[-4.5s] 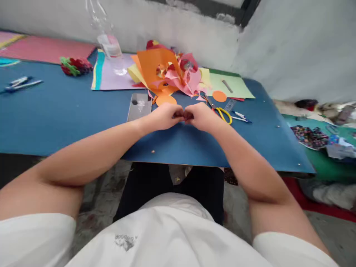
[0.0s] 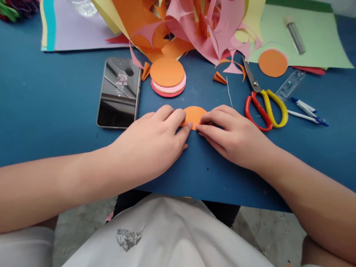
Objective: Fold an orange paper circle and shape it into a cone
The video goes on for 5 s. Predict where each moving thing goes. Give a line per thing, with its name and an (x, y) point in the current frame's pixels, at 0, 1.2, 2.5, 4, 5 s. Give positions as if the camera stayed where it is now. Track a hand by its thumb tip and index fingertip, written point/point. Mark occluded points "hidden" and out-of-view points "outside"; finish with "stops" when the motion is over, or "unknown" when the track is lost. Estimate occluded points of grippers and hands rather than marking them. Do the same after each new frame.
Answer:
orange paper circle: (194, 117) (193, 116) (193, 117) (201, 131) (193, 139)
left hand: (183, 139)/(184, 126) (187, 139)/(185, 129) (185, 143)/(184, 133) (188, 131)/(190, 135) (186, 148)/(179, 144)
right hand: (203, 130)/(195, 133) (203, 135)/(194, 135) (204, 138)/(199, 137) (204, 143)/(199, 146) (195, 147)/(199, 144)

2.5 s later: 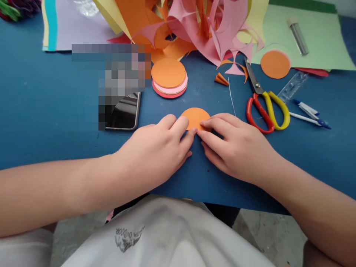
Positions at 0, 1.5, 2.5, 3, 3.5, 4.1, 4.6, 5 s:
orange paper circle: (195, 119) (203, 133) (194, 141) (194, 141) (194, 140) (195, 140) stops
left hand: (186, 144)/(185, 134) (190, 133)/(191, 136) (188, 149)/(181, 145) (188, 142)/(183, 143) (191, 142)/(183, 144) (186, 142)/(182, 145) stops
right hand: (205, 140)/(200, 139) (206, 145)/(201, 148) (196, 149)/(200, 146) (195, 147)/(198, 144) (196, 145)/(197, 144) (197, 145)/(196, 141) stops

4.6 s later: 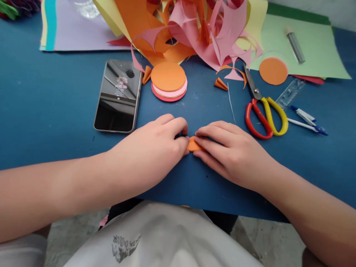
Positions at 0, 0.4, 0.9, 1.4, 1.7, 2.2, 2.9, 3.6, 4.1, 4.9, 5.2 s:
orange paper circle: (194, 144) (196, 144) (199, 143) (200, 144) (201, 144) (199, 144) (199, 145) (210, 147) (206, 135) (203, 132) (212, 137)
left hand: (182, 146)/(180, 149) (185, 146)/(182, 151) (185, 159)/(180, 155) (186, 166)/(180, 154) (190, 164)/(187, 152) (184, 150)/(161, 163) (186, 145)/(187, 140) (189, 138)/(202, 147) (188, 129)/(198, 133) (214, 130)/(210, 133) (206, 141)/(203, 136)
right hand: (195, 149)/(194, 144) (195, 150)/(194, 143) (196, 152)/(194, 145) (205, 162)/(206, 155) (210, 164)/(219, 169) (209, 163)/(220, 173) (197, 149)/(201, 142) (201, 142)/(202, 145) (212, 131)/(218, 134) (209, 152)/(199, 150) (203, 148)/(216, 141)

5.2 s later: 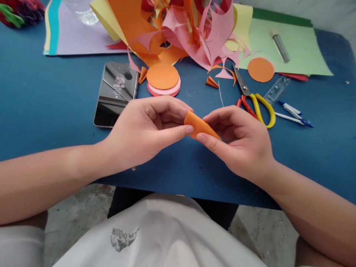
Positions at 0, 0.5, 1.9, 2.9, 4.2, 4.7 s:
orange paper circle: (200, 127) (198, 138) (193, 146) (191, 148) (188, 143) (188, 144)
left hand: (195, 130)/(191, 125) (205, 142)/(199, 126) (198, 136)/(205, 133) (196, 137)/(206, 135) (188, 134)/(193, 133) (187, 135)/(186, 137)
right hand: (193, 137)/(203, 130) (185, 143)/(200, 135) (187, 141)/(201, 139) (189, 136)/(204, 140) (200, 124)/(193, 129) (198, 126)/(192, 134)

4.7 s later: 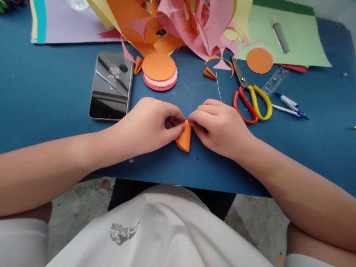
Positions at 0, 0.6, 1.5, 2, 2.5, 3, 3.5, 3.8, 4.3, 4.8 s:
orange paper circle: (185, 136) (184, 136) (185, 133) (191, 110) (191, 112) (189, 116) (189, 118) (194, 122) (189, 127) (190, 124)
left hand: (184, 128)/(183, 130) (180, 127)/(178, 131) (188, 123)/(191, 123) (187, 121)/(191, 101) (187, 121)/(194, 104) (186, 121)/(191, 105) (189, 122)/(190, 111) (209, 119)/(190, 120) (213, 127)/(187, 103) (197, 136)/(202, 124)
right hand: (195, 119)/(189, 127) (193, 126)/(190, 132) (192, 126)/(188, 121) (198, 110)/(198, 106) (197, 117)/(195, 114) (201, 117)/(194, 115) (200, 119)/(200, 126) (196, 126)/(205, 103) (195, 131)/(198, 112) (191, 127)/(200, 117)

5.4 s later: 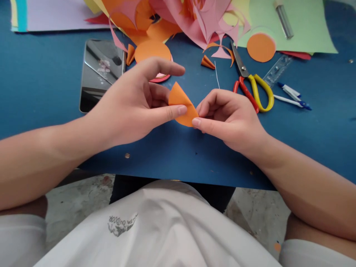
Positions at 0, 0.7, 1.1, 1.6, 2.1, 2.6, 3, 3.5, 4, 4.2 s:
orange paper circle: (182, 105) (189, 113) (190, 116) (192, 119) (194, 112) (185, 93) (179, 105) (176, 110) stops
left hand: (197, 113)/(186, 79) (202, 115)/(185, 88) (206, 112)/(181, 110) (191, 117)/(188, 111) (199, 125)/(187, 104) (190, 114)/(180, 96) (189, 125)/(172, 113) (199, 129)/(177, 114) (196, 122)/(181, 112) (197, 124)/(181, 113)
right hand: (184, 121)/(201, 119) (188, 115)/(200, 110) (189, 115)/(202, 103) (189, 116)/(201, 100) (197, 108)/(195, 99) (184, 126)/(209, 92) (189, 120)/(216, 91) (190, 113)/(205, 101) (206, 112)/(209, 102) (195, 119)/(199, 103)

